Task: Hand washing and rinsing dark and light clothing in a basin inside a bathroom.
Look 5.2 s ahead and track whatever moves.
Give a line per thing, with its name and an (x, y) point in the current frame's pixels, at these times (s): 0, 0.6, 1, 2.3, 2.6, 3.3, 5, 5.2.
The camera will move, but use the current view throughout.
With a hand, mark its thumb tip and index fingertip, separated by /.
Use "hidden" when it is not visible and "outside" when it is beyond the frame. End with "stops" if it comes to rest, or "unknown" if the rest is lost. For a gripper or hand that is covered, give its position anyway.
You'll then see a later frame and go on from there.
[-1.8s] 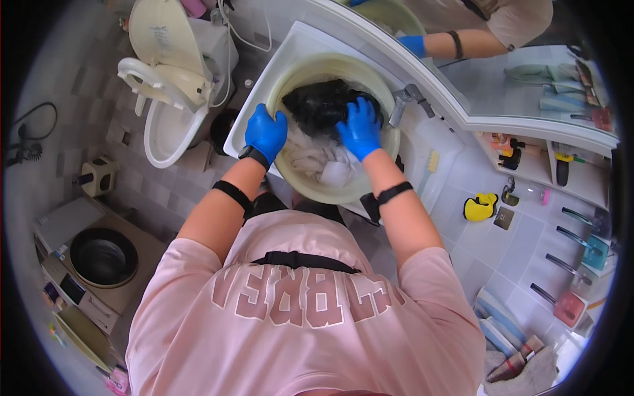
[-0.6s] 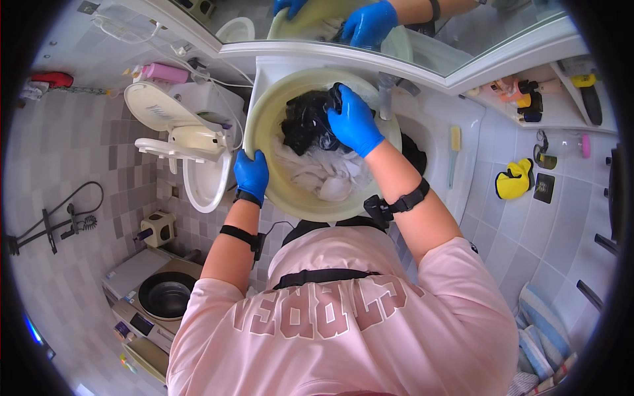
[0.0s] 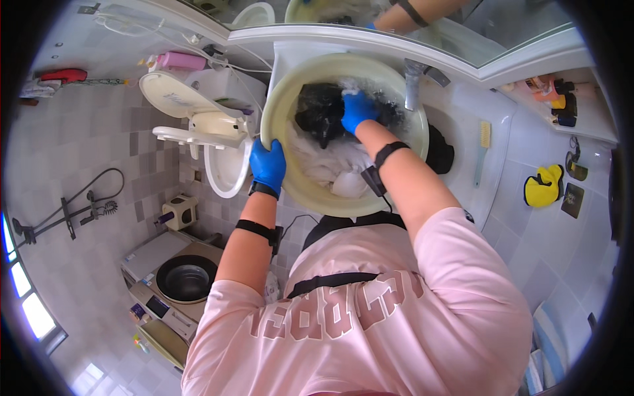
black garment with straps: (342, 113) (357, 112) (363, 111) (361, 118) (359, 111) (361, 115) (371, 125) (376, 119)
right hand: (346, 115)/(345, 95) (381, 110)/(369, 100) (365, 141)/(354, 113) (349, 125)/(344, 111) (350, 117)/(349, 112) (376, 109)/(375, 90) (384, 128)/(372, 112) (379, 130)/(368, 112)

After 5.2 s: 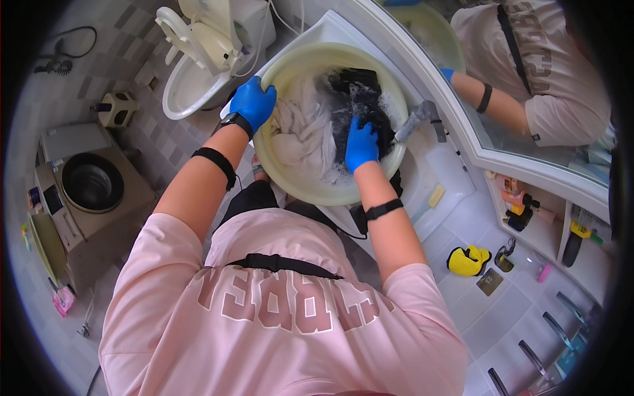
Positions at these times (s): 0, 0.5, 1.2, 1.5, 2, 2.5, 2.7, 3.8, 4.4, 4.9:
black garment with straps: (361, 129) (355, 128) (355, 141) (360, 140) (345, 134) (360, 130) (356, 133) (374, 126) (439, 204) (400, 193)
left hand: (272, 87)/(262, 83) (276, 88)/(267, 88) (285, 92)/(279, 93) (284, 95)/(275, 94) (277, 90)/(269, 90) (278, 89)/(270, 87) (278, 89)/(270, 87) (280, 90)/(273, 90) (281, 89)/(274, 89) (268, 85)/(259, 81)
right hand: (356, 139)/(358, 118) (348, 138)/(361, 120) (364, 150)/(384, 144) (358, 151)/(376, 136) (362, 140)/(372, 131) (393, 136)/(401, 117) (365, 142)/(369, 125) (394, 134)/(413, 114) (455, 210)/(477, 193) (404, 191)/(419, 191)

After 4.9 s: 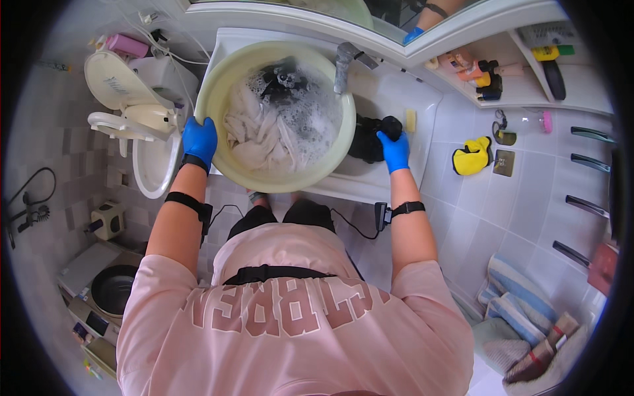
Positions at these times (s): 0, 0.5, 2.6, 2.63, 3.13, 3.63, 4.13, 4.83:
black garment with straps: (374, 137) (360, 143) stops
black garment: (281, 81) (281, 81) (294, 87) (294, 87) (300, 111) (296, 87) (308, 102) (306, 112)
left hand: (208, 118)/(201, 120) (207, 119)/(198, 122) (214, 117)/(209, 122) (212, 118)/(207, 124) (220, 113)/(215, 119) stops
right hand: (378, 134)/(392, 126) (366, 134)/(367, 126) (314, 121)/(308, 102) (311, 121)/(310, 102) (319, 109)/(316, 89) (328, 85)/(327, 55) (317, 125)/(310, 89) (314, 96)/(315, 92)

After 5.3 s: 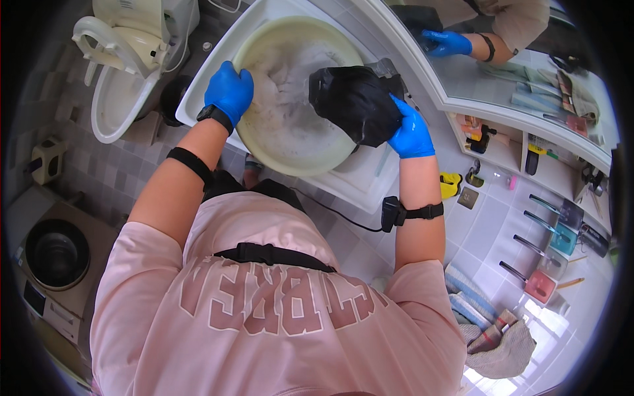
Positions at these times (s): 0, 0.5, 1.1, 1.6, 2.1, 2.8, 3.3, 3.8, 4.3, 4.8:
black garment: (357, 103) (361, 108) (393, 150) (356, 137) (363, 147) stops
white garment: (284, 94) (284, 94) (284, 94) (284, 94) (293, 85) (295, 84) (325, 93) (324, 98) (308, 82) (364, 89)
left hand: (245, 71)/(234, 75) (245, 71)/(234, 74) (237, 69)/(224, 70) (227, 68)/(216, 69) (235, 69)/(224, 70) (242, 71)/(231, 74) (246, 72)/(234, 76) (243, 73)/(232, 75) (242, 72)/(230, 74) (247, 73)/(236, 77)
right hand: (392, 97)/(378, 90) (399, 101)/(387, 91) (417, 150)/(411, 141) (337, 154)/(351, 134) (275, 107)/(292, 70) (305, 101)/(303, 87) (350, 102)/(357, 84) (297, 108)/(305, 83) (295, 98)/(305, 85) (390, 96)/(409, 72)

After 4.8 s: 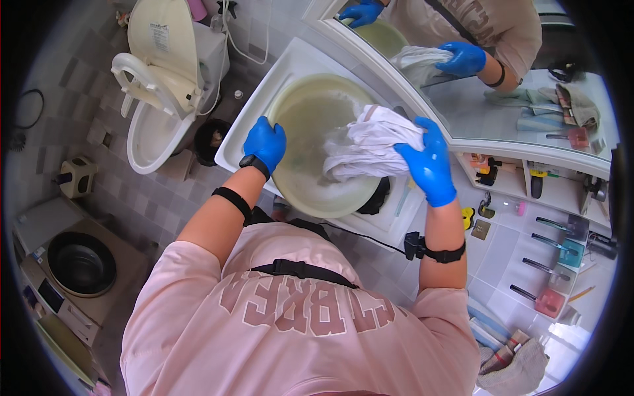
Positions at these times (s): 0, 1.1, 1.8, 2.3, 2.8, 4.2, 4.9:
white garment: (376, 142) (327, 139) (370, 135) (338, 144) (335, 148) (349, 139) (360, 147)
right hand: (399, 145)/(414, 122) (329, 150)/(331, 137) (396, 138)/(400, 121) (343, 142)/(348, 129) (356, 153)/(348, 137) (333, 153)/(330, 135) (377, 145)/(386, 128)

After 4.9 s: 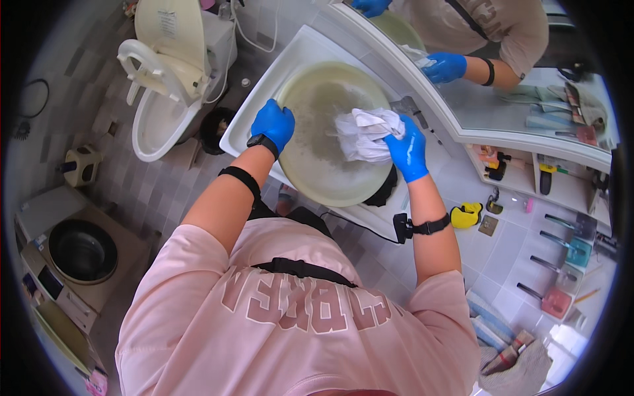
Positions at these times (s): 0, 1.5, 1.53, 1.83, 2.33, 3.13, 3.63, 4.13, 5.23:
pale green plastic basin: (335, 134) (316, 131) (317, 131) (317, 130) (319, 131) (322, 128) (317, 135) (312, 142) (306, 151)
white garment: (369, 134) (388, 166) (389, 166) (386, 157) stops
left hand: (286, 110)/(276, 111) (261, 106)/(251, 103) (261, 106)/(252, 103) (262, 106)/(254, 102) (264, 106)/(256, 102) (260, 107)/(258, 100) (254, 114)/(252, 107) (246, 127)/(244, 120) (232, 150)/(229, 139)
right hand: (386, 134)/(396, 117) (374, 170)/(386, 161) (372, 169)/(384, 160) (361, 163)/(372, 152) (411, 143)/(422, 128) (364, 159)/(368, 159) (361, 165)/(363, 165) (356, 168)/(360, 168) (373, 138)/(362, 129)

